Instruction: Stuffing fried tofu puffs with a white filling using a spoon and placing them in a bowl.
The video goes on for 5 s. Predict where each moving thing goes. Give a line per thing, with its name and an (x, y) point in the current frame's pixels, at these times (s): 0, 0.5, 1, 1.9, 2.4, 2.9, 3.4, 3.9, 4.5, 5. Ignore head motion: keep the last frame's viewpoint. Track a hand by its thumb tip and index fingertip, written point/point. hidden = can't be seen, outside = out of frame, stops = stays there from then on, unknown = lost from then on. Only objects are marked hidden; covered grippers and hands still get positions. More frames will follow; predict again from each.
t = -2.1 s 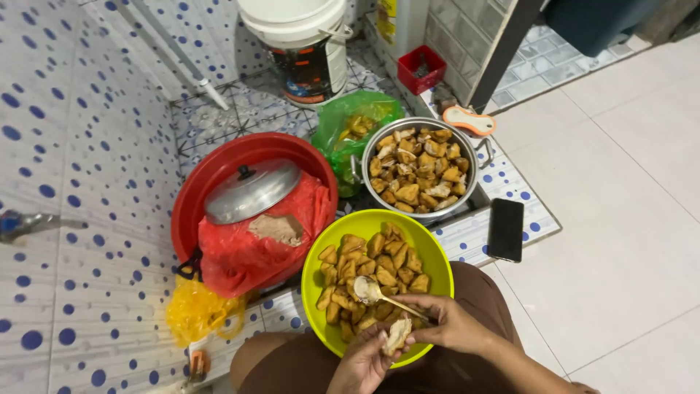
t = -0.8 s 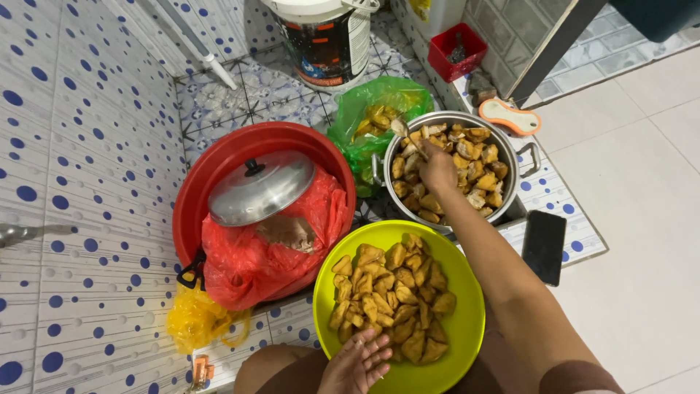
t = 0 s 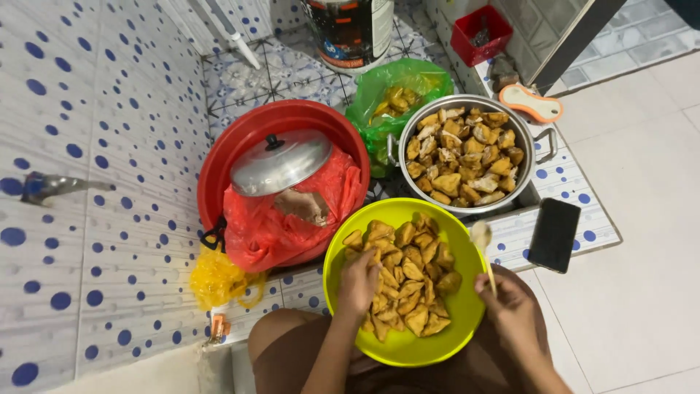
metal spoon: (486, 258) (448, 273) (407, 295) (412, 294) (407, 288) (377, 275) (323, 221) (318, 213) (315, 217) (331, 211)
fried tofu puff: (372, 258) (384, 255) (403, 322) (413, 335) (410, 331) (384, 315) (328, 289) (321, 284) stops
left hand: (377, 269)/(374, 250) (390, 258)/(388, 249) (402, 329)/(402, 309) (404, 348)/(410, 320) (398, 334)/(405, 317) (372, 318)/(380, 305) (326, 296)/(322, 280) (322, 290)/(316, 275) stops
right hand: (477, 290)/(477, 280) (445, 308)/(443, 297) (408, 339)/(409, 323) (428, 337)/(421, 326) (424, 328)/(417, 317) (396, 310)/(392, 301) (344, 231)/(338, 222) (329, 208)/(333, 207) (328, 211)/(320, 204) (340, 204)/(343, 211)

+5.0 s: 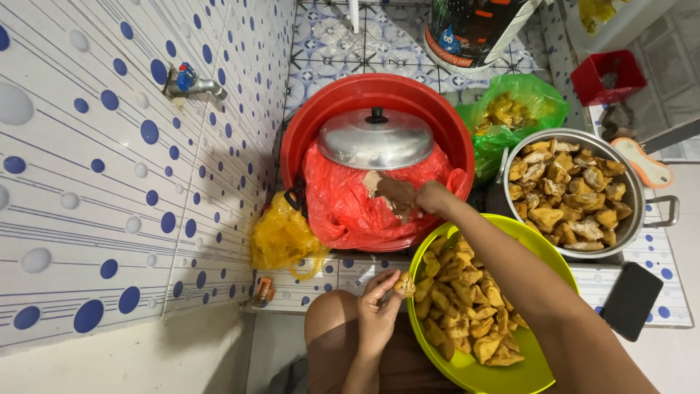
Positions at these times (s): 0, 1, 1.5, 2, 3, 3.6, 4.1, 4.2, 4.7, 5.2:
metal spoon: (406, 208) (449, 306) (460, 324) (481, 339) (489, 343) (480, 291) (401, 205) (388, 199) (386, 209) (406, 209)
fried tofu puff: (404, 287) (424, 302) (436, 315) (419, 302) (421, 307) (413, 299) (401, 293) stops
left hand: (401, 294)/(400, 273) (413, 306)/(418, 296) (420, 318)/(423, 311) (407, 313)/(414, 293) (417, 322)/(408, 294) (403, 309)/(402, 288) (393, 302)/(394, 282) stops
right hand: (419, 205)/(419, 212) (479, 340)/(470, 321) (489, 365)/(481, 345) (529, 381)/(506, 353) (534, 380)/(516, 360) (527, 322)/(510, 305) (420, 211)/(426, 213) (412, 205)/(415, 206) (394, 203)/(369, 178) (427, 208)/(431, 212)

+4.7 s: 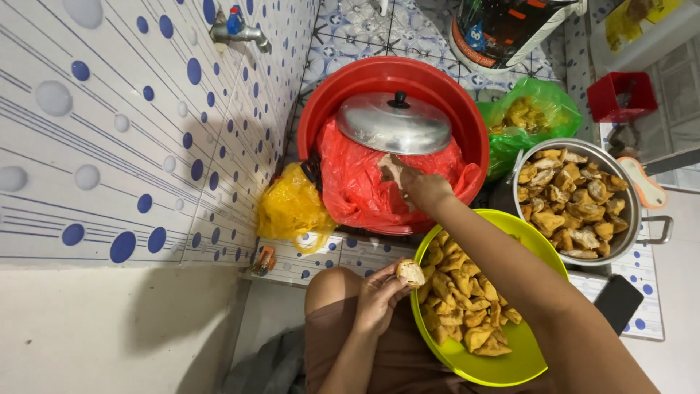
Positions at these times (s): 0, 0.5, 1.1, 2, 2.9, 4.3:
metal spoon: (404, 194) (421, 198) (449, 279) (466, 330) (476, 335) (502, 335)
fried tofu puff: (410, 274) (409, 273) (413, 285) (441, 318) (439, 308) (459, 336)
left hand: (402, 282)/(403, 262) (401, 282)/(402, 262) (404, 289)/(407, 273) (427, 318)/(438, 299) (418, 304)/(426, 303) (446, 332)/(451, 314)
right hand: (413, 190)/(393, 160) (442, 201)/(444, 205) (482, 303)/(469, 294) (494, 375)/(489, 352) (503, 387)/(497, 361) (548, 393)/(533, 358)

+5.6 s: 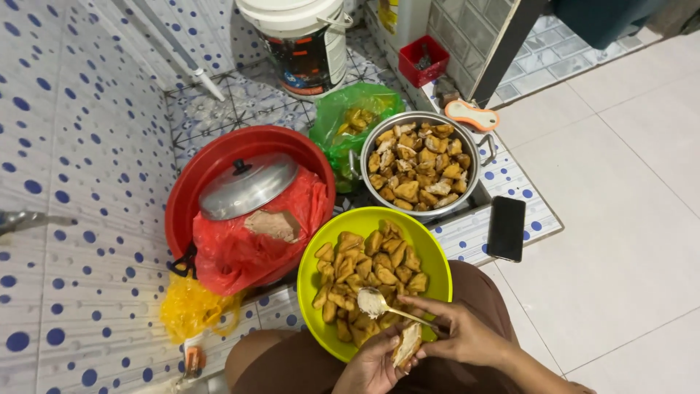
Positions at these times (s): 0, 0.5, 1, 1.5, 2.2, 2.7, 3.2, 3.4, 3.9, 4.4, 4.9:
metal spoon: (392, 310) (433, 193) (403, 156) (459, 203) (416, 281) (396, 286) (386, 292) (384, 294) (374, 291) (357, 287) (318, 285)
fried tofu puff: (407, 344) (438, 221) (406, 177) stops
fried tofu puff: hidden hidden hidden hidden (371, 310) (394, 327) (389, 337) (387, 336) (377, 336) (361, 329) (333, 317)
left hand: (397, 341)/(413, 326) (379, 322)/(398, 311) (369, 322)/(388, 310) (360, 307)/(358, 293) (375, 308)/(371, 289) (385, 332)/(386, 311) (380, 341)/(383, 322) (381, 341)/(381, 319) (370, 340)/(371, 322) (352, 333)/(351, 326) (333, 325)/(328, 316)
right hand: (421, 355)/(398, 298) (439, 231)/(447, 190) (422, 189)/(416, 152) (453, 234)/(457, 225) (415, 318)/(415, 312) (401, 325)/(401, 319) (401, 334)/(399, 330) (396, 334)/(394, 329) (391, 333)/(386, 323) (374, 324)/(369, 315) (342, 301)/(338, 290)

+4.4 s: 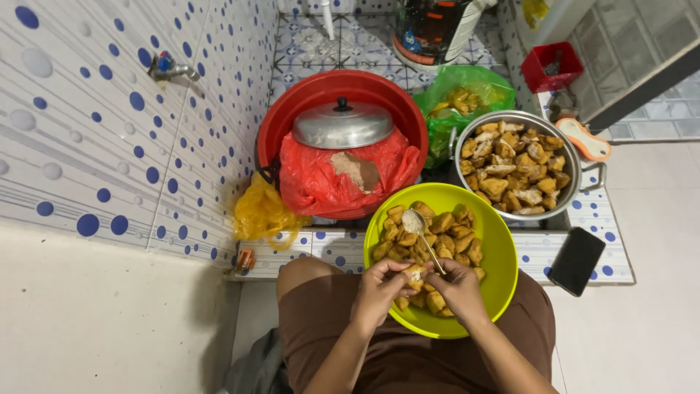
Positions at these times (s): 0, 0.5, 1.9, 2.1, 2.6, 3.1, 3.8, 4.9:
metal spoon: (423, 240) (386, 223) (379, 178) (384, 171) (396, 236) (403, 262) (431, 283) (442, 292)
fried tofu puff: (415, 277) (387, 257) (364, 246) (365, 246) (365, 248) (378, 258) (376, 260) (395, 270)
left hand: (407, 277)/(407, 271) (385, 264)/(383, 255) (364, 252)/(360, 248) (362, 252)/(359, 247) (355, 251)/(359, 242) (365, 258)/(371, 256) (361, 261)/(368, 258) (383, 269)/(385, 258)
right hand: (428, 278)/(425, 268) (407, 246)/(402, 236) (392, 172)/(397, 176) (403, 169)/(397, 174) (428, 243)/(419, 242) (434, 295)/(422, 274) (476, 315)/(455, 287) (479, 317)/(467, 311)

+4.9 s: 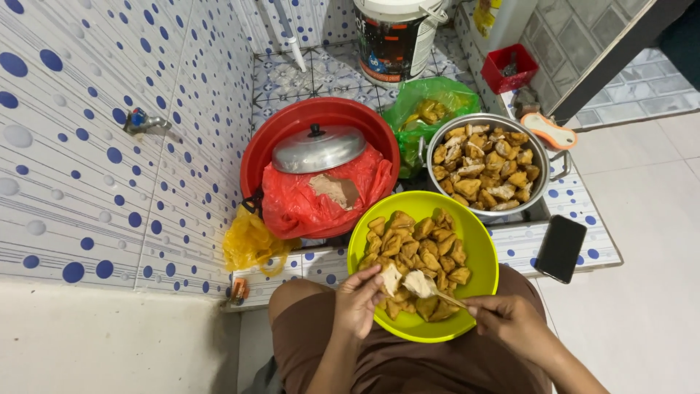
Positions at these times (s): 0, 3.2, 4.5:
left hand: (378, 280)/(378, 268) (482, 147)/(483, 146) (465, 163)/(465, 159)

